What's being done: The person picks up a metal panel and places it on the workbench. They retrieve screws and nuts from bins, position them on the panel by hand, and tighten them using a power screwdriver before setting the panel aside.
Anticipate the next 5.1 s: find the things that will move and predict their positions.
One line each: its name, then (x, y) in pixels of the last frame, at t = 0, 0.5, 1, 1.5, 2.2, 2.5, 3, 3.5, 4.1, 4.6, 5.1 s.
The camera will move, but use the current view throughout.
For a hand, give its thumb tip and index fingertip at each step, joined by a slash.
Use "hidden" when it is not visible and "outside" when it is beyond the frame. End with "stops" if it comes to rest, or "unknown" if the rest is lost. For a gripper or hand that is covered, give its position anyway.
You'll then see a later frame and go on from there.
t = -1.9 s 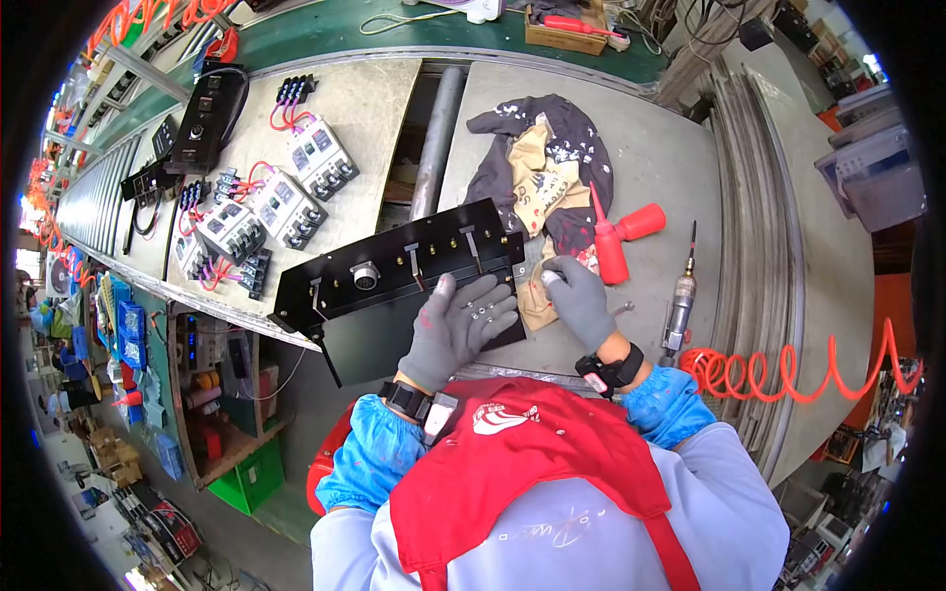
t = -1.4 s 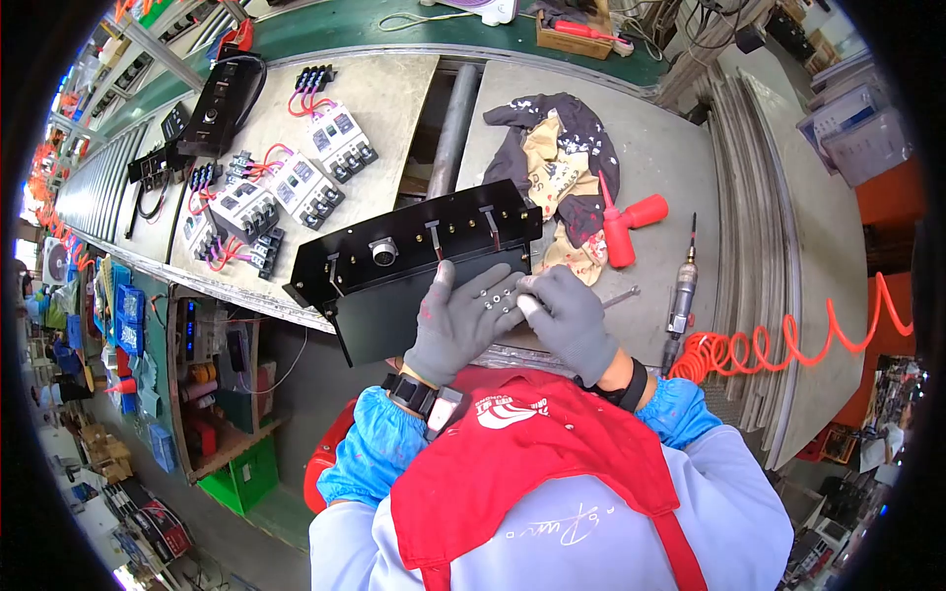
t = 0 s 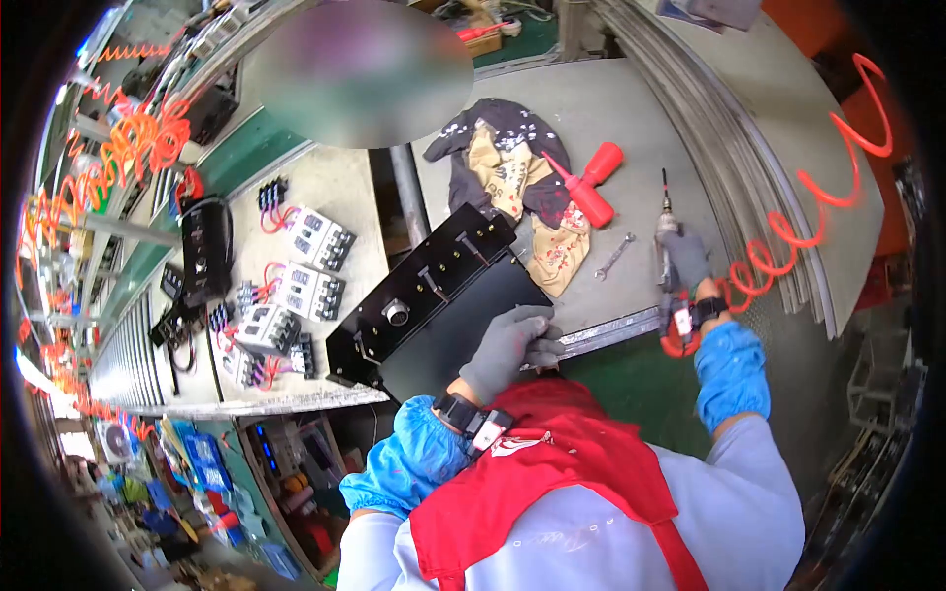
pneumatic screwdriver with orange coiled hose: (670, 251) (514, 369) (456, 379) (447, 357) (444, 347) (444, 343) (437, 340) stops
left hand: (540, 320)/(553, 315) (480, 386)/(490, 402) (418, 362)/(420, 362) (515, 239)/(539, 222) (515, 247)/(524, 247) stops
right hand: (663, 232)/(666, 232) (521, 363)/(503, 353) (442, 369)/(468, 352) (428, 348)/(479, 340) (427, 337)/(477, 331) (426, 332)/(476, 326) (425, 327)/(447, 322) (426, 335)/(454, 319) (428, 329)/(445, 318) stops

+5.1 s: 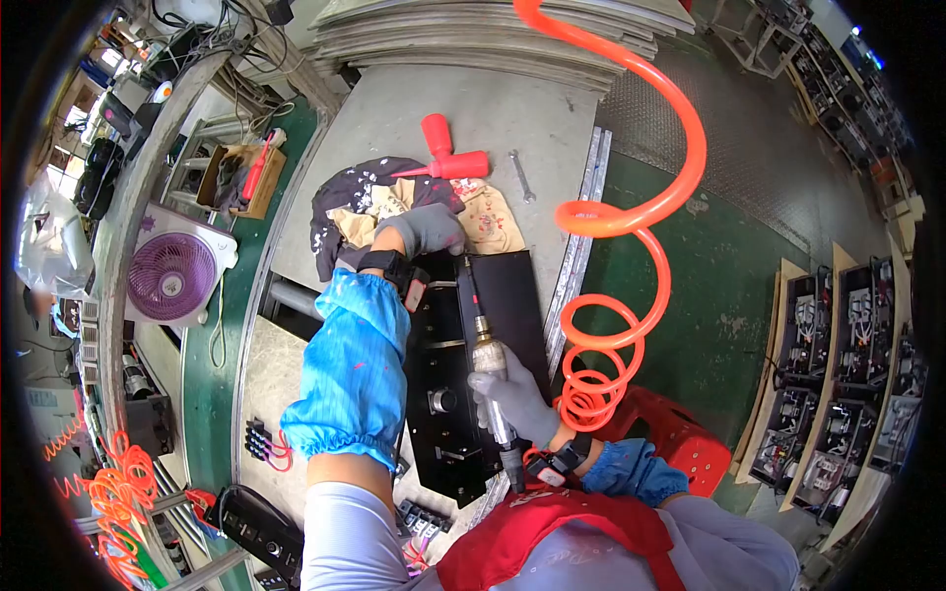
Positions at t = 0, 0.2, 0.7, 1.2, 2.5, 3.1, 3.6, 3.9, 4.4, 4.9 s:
pneumatic screwdriver with orange coiled hose: (492, 377) (492, 378) (500, 385) (515, 420) outside outside outside outside outside outside
left hand: (451, 251)/(460, 249) (452, 251)/(460, 250) (461, 240)/(464, 237) (421, 296)/(448, 301) outside outside outside outside outside outside
right hand: (476, 380)/(479, 360) (477, 385)/(480, 354) (482, 398)/(486, 361) (502, 451)/(499, 387) outside outside outside outside outside outside

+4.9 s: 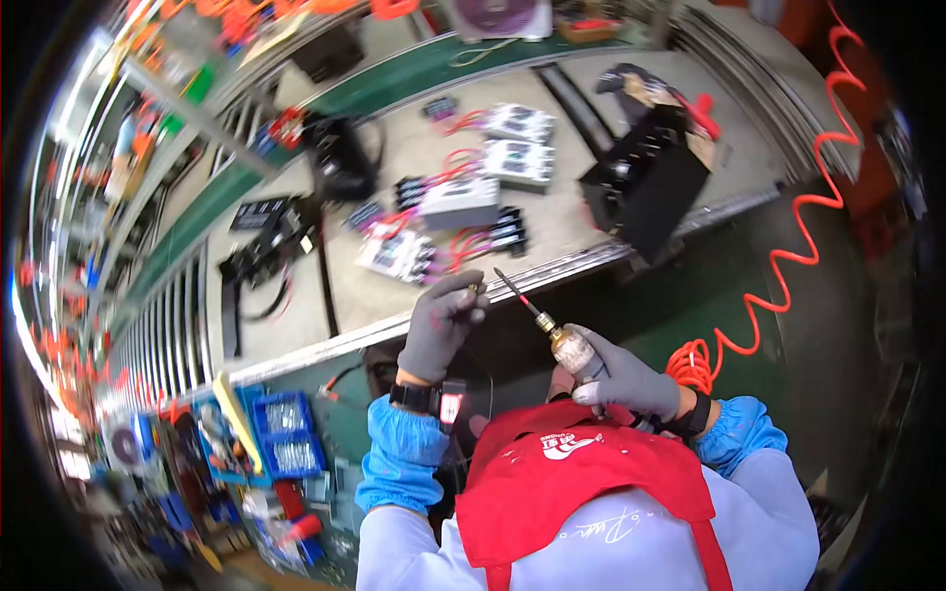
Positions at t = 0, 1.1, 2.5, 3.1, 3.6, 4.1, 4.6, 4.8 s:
pneumatic screwdriver with orange coiled hose: (579, 358) (703, 217) (670, 189) (672, 184) (669, 181) stops
small brass screw: (477, 290) (675, 140) (692, 139) stops
left hand: (466, 298)/(477, 280) (665, 140)/(674, 150) (690, 122)/(685, 125) (685, 126)/(681, 127) (687, 127)/(682, 128) (687, 136)/(683, 129) (683, 134)/(683, 132) (681, 130)/(682, 133)
right hand: (580, 397)/(568, 333) (712, 217)/(683, 207) (661, 182)/(682, 186) (662, 177)/(685, 181) (658, 174)/(681, 179) (662, 169)/(682, 178) stops

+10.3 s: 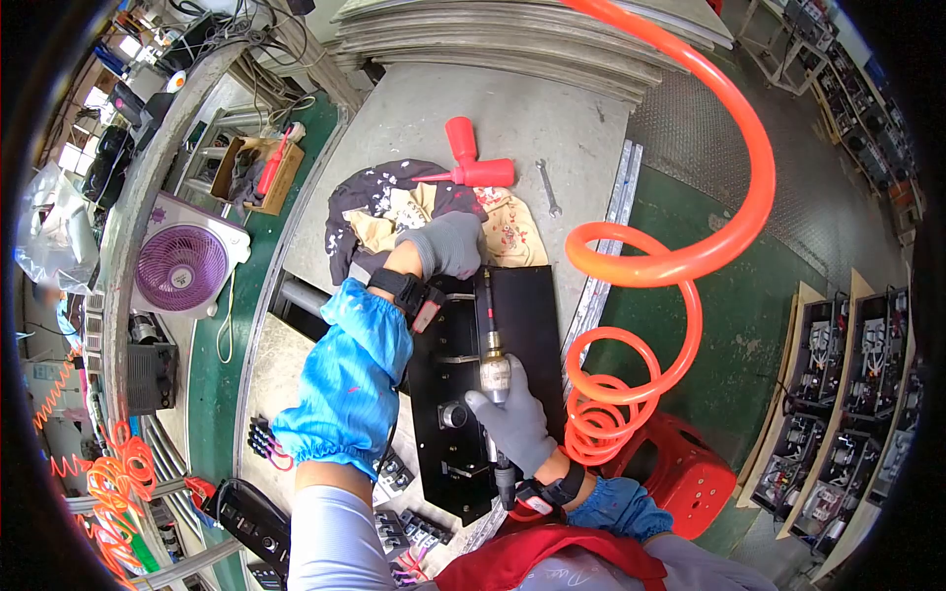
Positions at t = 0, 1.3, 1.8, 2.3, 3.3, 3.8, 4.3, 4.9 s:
black metal panel: (482, 383) (480, 384) (481, 388) (477, 390) (488, 345) (486, 350) (476, 363) (472, 363)
pneumatic screwdriver with orange coiled hose: (497, 387) (498, 387) (494, 408) (493, 421) (614, 143) stops
left hand: (462, 268)/(467, 257) (475, 260)/(481, 251) (441, 278)/(424, 261) (434, 276)/(419, 268) (506, 348)/(483, 329) (565, 315)/(542, 311) (561, 330)/(540, 327) (555, 327)/(535, 326)
right hand: (470, 398)/(503, 359) (464, 410)/(515, 354) (465, 423)/(516, 364) (471, 435)/(520, 377) (553, 208)/(543, 197) (520, 216)/(514, 213) (509, 230)/(506, 228) (487, 263)/(483, 261)

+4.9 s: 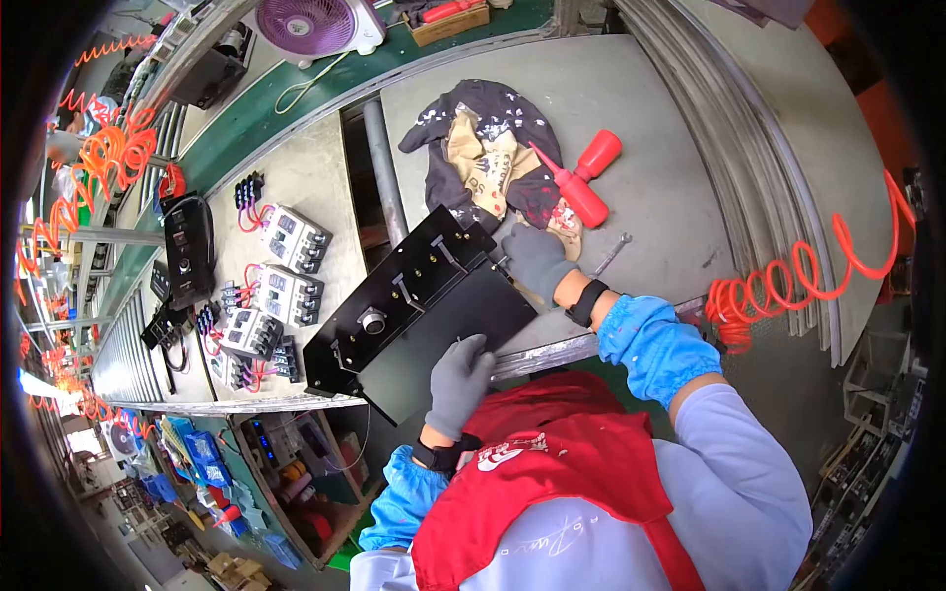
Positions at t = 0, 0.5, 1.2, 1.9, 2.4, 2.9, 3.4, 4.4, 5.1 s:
left hand: (489, 356)/(482, 338) (492, 299)/(485, 280) (498, 281)/(492, 265) stops
right hand: (511, 256)/(512, 251) (509, 253)/(504, 256) (511, 259)/(506, 255) (504, 255)/(505, 258) (504, 252)/(510, 264) (497, 246)/(490, 239) (502, 253)/(505, 261) stops

